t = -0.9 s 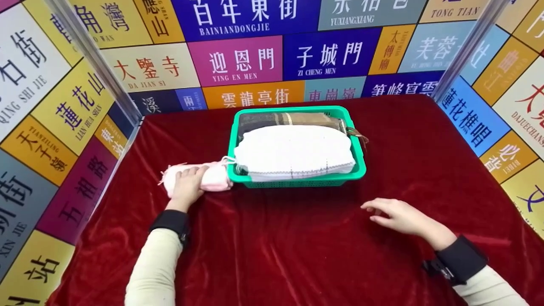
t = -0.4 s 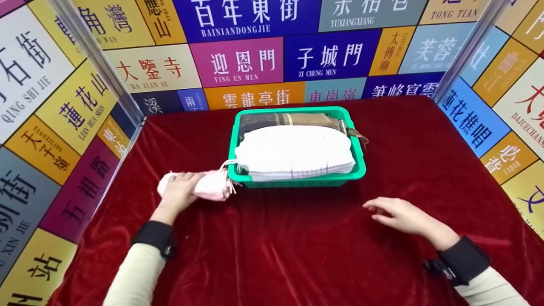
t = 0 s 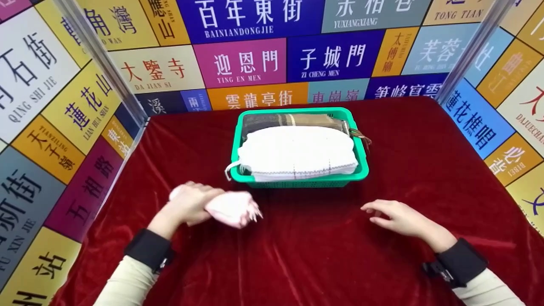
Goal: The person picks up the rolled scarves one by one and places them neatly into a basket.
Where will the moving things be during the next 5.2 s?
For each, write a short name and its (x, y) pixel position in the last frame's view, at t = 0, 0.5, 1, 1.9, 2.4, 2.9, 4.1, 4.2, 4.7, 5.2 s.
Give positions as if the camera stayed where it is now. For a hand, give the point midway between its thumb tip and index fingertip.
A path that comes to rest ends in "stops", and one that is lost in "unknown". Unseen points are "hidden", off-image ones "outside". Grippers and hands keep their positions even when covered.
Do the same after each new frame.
rolled pink scarf with fringe: (212, 206) (272, 216) (311, 199) (313, 228) (315, 226) (315, 227) (312, 215) (312, 210) (300, 118) (298, 106)
left hand: (225, 198) (280, 205) (319, 193) (319, 227) (302, 216) (302, 228) (299, 207) (296, 200) (282, 107) (283, 99)
right hand: (372, 211) (368, 209) (368, 196) (339, 229) (340, 222) (337, 226) (332, 208) (331, 200) (320, 107) (319, 97)

